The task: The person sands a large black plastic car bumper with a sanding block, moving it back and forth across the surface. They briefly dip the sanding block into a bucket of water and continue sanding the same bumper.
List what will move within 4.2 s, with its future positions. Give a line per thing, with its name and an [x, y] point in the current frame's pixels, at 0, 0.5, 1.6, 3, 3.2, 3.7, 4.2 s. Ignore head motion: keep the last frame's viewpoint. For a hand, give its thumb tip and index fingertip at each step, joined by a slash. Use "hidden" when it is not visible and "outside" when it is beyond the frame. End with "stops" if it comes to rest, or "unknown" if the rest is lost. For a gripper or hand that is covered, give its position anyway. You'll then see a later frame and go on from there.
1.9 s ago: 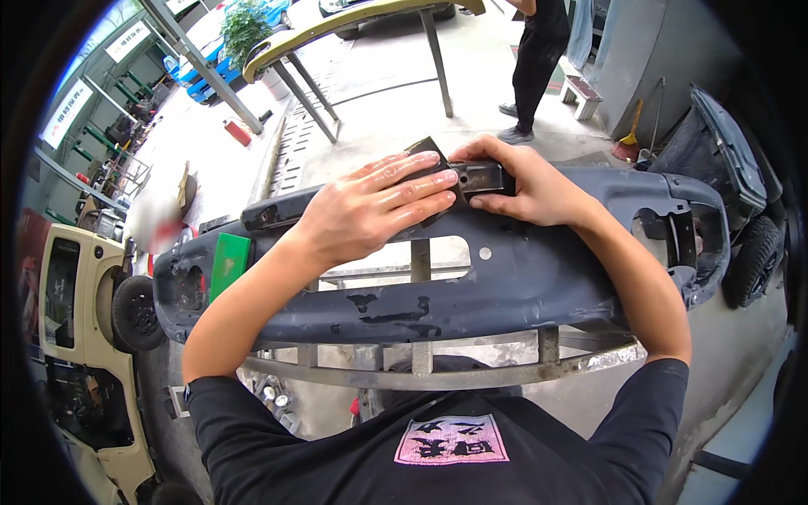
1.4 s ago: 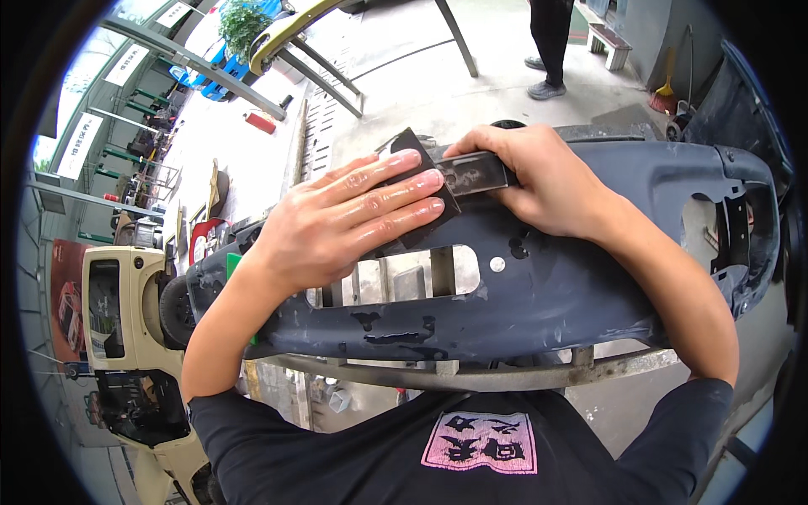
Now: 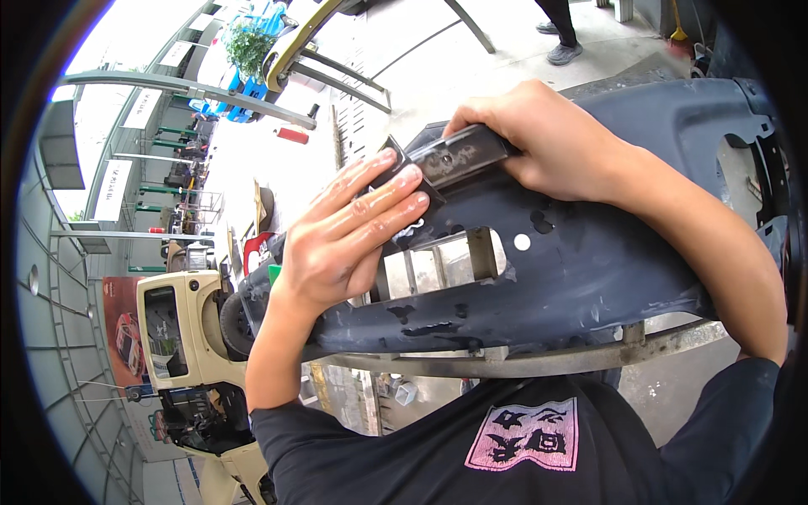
folded black sandpaper: [407, 174] [431, 148] [429, 179] [412, 175] [415, 172] [434, 159] [440, 131]
left hand: [391, 212]/[442, 179] [411, 195]/[473, 175] [403, 217]/[436, 159] [401, 192]/[402, 167] [411, 187]/[405, 166] [424, 161]/[434, 145] [416, 140]/[443, 120]
right hand: [501, 141]/[463, 118] [501, 140]/[470, 118] [510, 142]/[441, 123] [497, 151]/[447, 119] [475, 174]/[444, 123] [477, 168]/[445, 122] [468, 165]/[445, 122]

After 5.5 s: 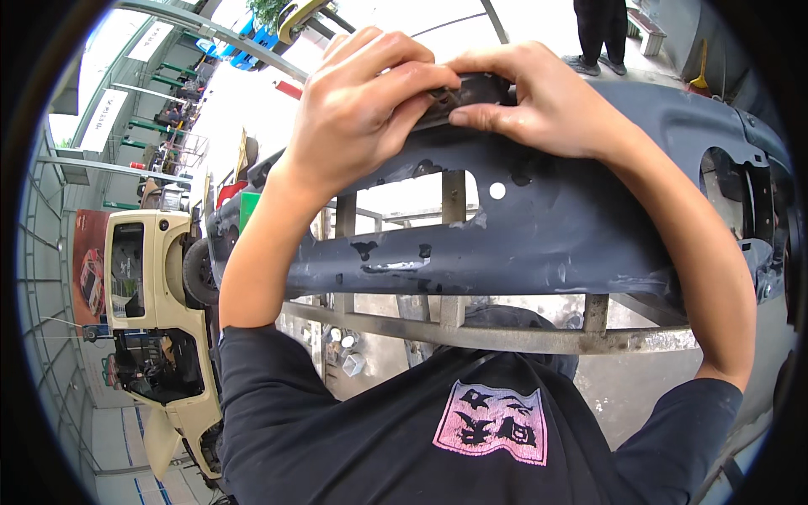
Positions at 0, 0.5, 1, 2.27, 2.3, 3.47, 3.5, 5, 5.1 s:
folded black sandpaper: [438, 95] [423, 95] [392, 105] [452, 119] [460, 113] [397, 122] [396, 121] [393, 64] [393, 63]
left hand: [414, 105]/[436, 89] [409, 94]/[431, 79] [381, 108]/[406, 90] [421, 122]/[453, 94] [421, 120]/[454, 94] [385, 117]/[413, 95] [393, 110]/[421, 87] [390, 69]/[390, 55] [393, 68]/[392, 54]
right hand: [456, 123]/[438, 77] [455, 117]/[432, 73] [457, 125]/[436, 81] [477, 107]/[445, 84] [478, 106]/[446, 83] [488, 100]/[445, 72] [487, 100]/[444, 72] [476, 97]/[457, 78] [469, 97]/[460, 79]

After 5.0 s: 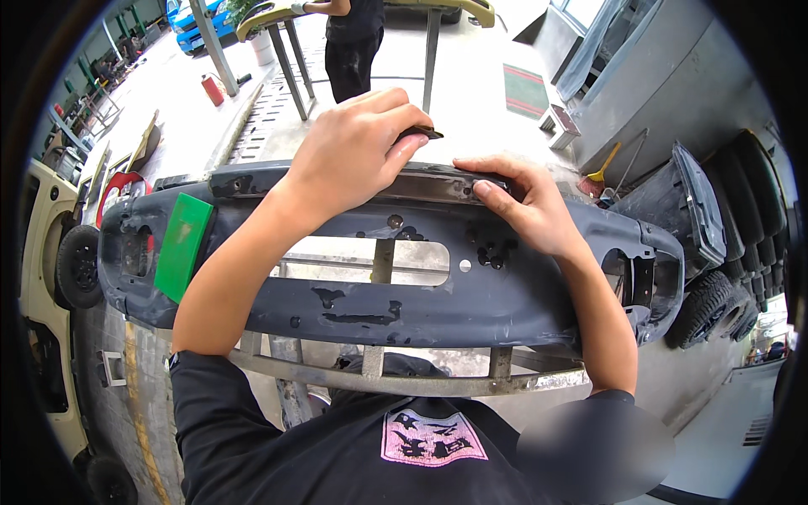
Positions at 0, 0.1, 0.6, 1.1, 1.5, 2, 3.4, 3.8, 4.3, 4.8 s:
folded black sandpaper: [420, 133] [422, 132] [426, 137] [421, 140] [417, 139] [407, 140] [413, 142] [415, 142] [405, 137] [402, 137]
long black plastic trim strip: [372, 182] [373, 182] [361, 180] [359, 181] [358, 183] [390, 183] [388, 181] [384, 180] [387, 180] [393, 182]
left hand: [416, 136]/[422, 124] [419, 136]/[424, 124] [421, 146]/[421, 134] [421, 147]/[425, 132] [417, 149]/[418, 135] [412, 147]/[416, 131] [419, 149]/[423, 134] [408, 148]/[421, 131] [408, 143]/[417, 129] [401, 143]/[418, 127]
right hand: [474, 189]/[459, 165] [467, 186]/[458, 165] [442, 186]/[455, 171] [446, 190]/[454, 168] [464, 194]/[452, 169] [476, 192]/[454, 167] [467, 184]/[453, 165] [445, 183]/[453, 169] [470, 189]/[457, 166] [478, 216]/[463, 163]

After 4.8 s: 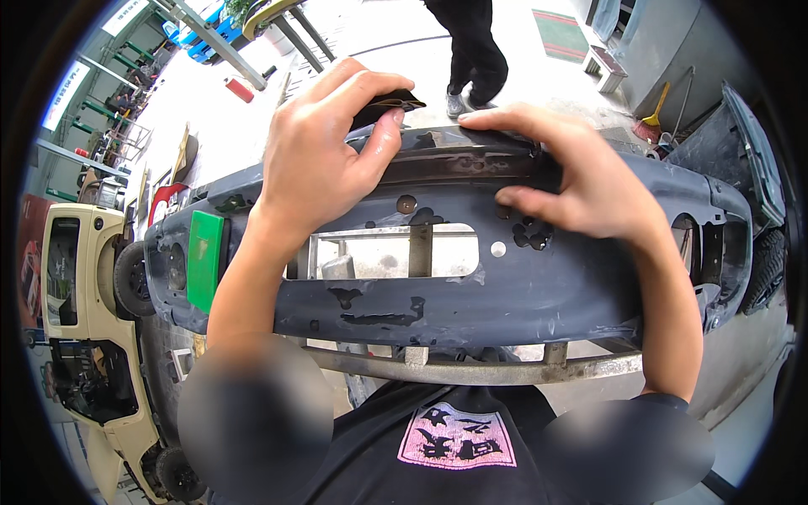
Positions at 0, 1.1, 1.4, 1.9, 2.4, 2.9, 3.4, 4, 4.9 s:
folded black sandpaper: [389, 105] [431, 161] [424, 159] [419, 174] [406, 168] [420, 172] [420, 170] hidden hidden
long black plastic trim strip: [391, 160] [382, 161] [381, 158] [381, 162] [379, 159] [375, 157] [367, 159] [384, 157] [392, 154]
left hand: [391, 112]/[407, 88] [391, 159]/[453, 128] [395, 152]/[440, 130] [379, 170]/[439, 144] [376, 159]/[432, 136] [391, 163]/[441, 145] [411, 158]/[455, 142] [436, 163]/[486, 153] [409, 177]/[468, 162]
right hand: [508, 186]/[474, 122] [495, 161]/[461, 126] [495, 164]/[462, 128] [495, 160]/[465, 127] [496, 160]/[462, 123] [493, 155]/[459, 122] [489, 153]/[461, 124] stops

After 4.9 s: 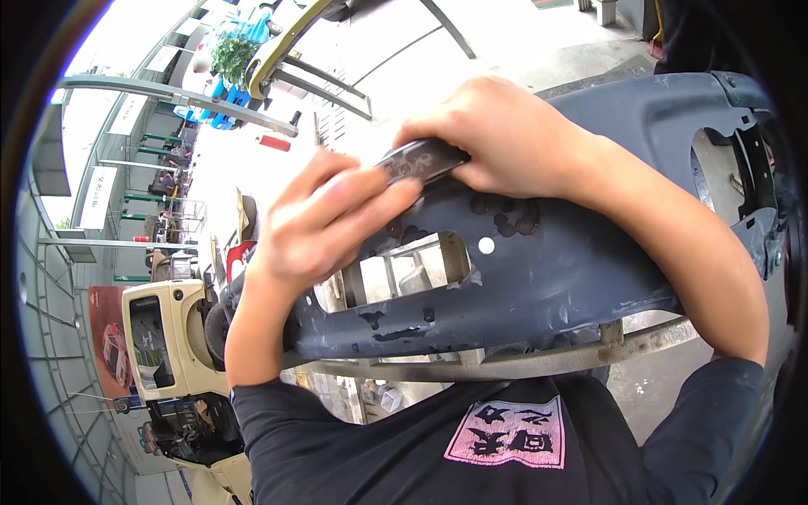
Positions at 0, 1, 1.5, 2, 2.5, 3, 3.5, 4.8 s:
folded black sandpaper: hidden [415, 164] [392, 187] [370, 209] [361, 198] [370, 202] [400, 189] [348, 159]
long black plastic trim strip: [360, 192] [353, 191] [354, 196] [357, 198] [352, 199] [353, 196] [349, 199] [331, 209]
left hand: [375, 209]/[411, 178] [385, 173]/[413, 146] [384, 180]/[415, 158] [361, 192]/[381, 167] [352, 183]/[377, 161] [360, 193]/[386, 169] [372, 189]/[397, 165] [356, 170]/[341, 177]
right hand: [446, 157]/[414, 143] [449, 155]/[414, 138] [450, 155]/[415, 141] [443, 153]/[415, 138] [446, 149]/[420, 137] [443, 147]/[415, 134] [446, 147]/[420, 134] [412, 171]/[395, 140]

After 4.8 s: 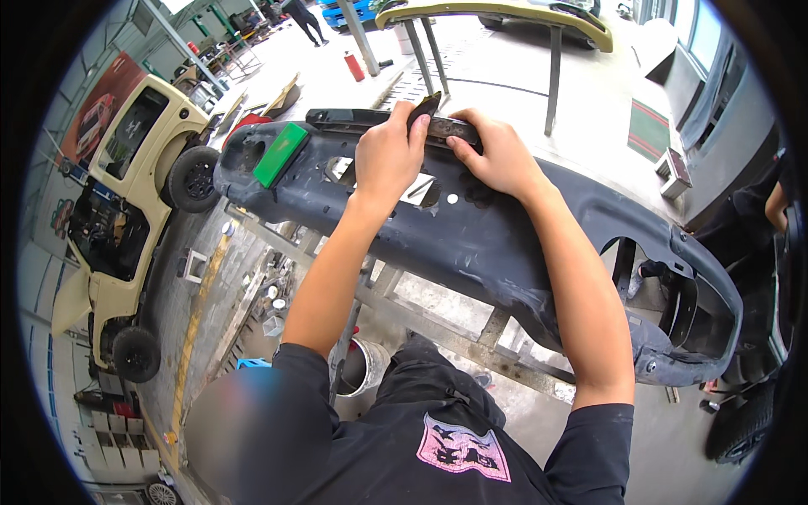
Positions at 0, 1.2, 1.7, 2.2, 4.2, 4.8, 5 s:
folded black sandpaper: [425, 109] [412, 98] hidden hidden hidden [462, 101] [378, 109]
left hand: [425, 117]/[413, 114] [429, 110]/[419, 116] [445, 113]/[433, 120] [449, 116]/[438, 121] [444, 108]/[432, 109] [444, 111]/[432, 111] [377, 113]/[369, 114]
right hand: [450, 141]/[454, 121] [470, 136]/[474, 125] [475, 137]/[476, 127] [473, 134]/[475, 128] [477, 130]/[474, 117] [478, 130]/[475, 115] [473, 135]/[476, 116]

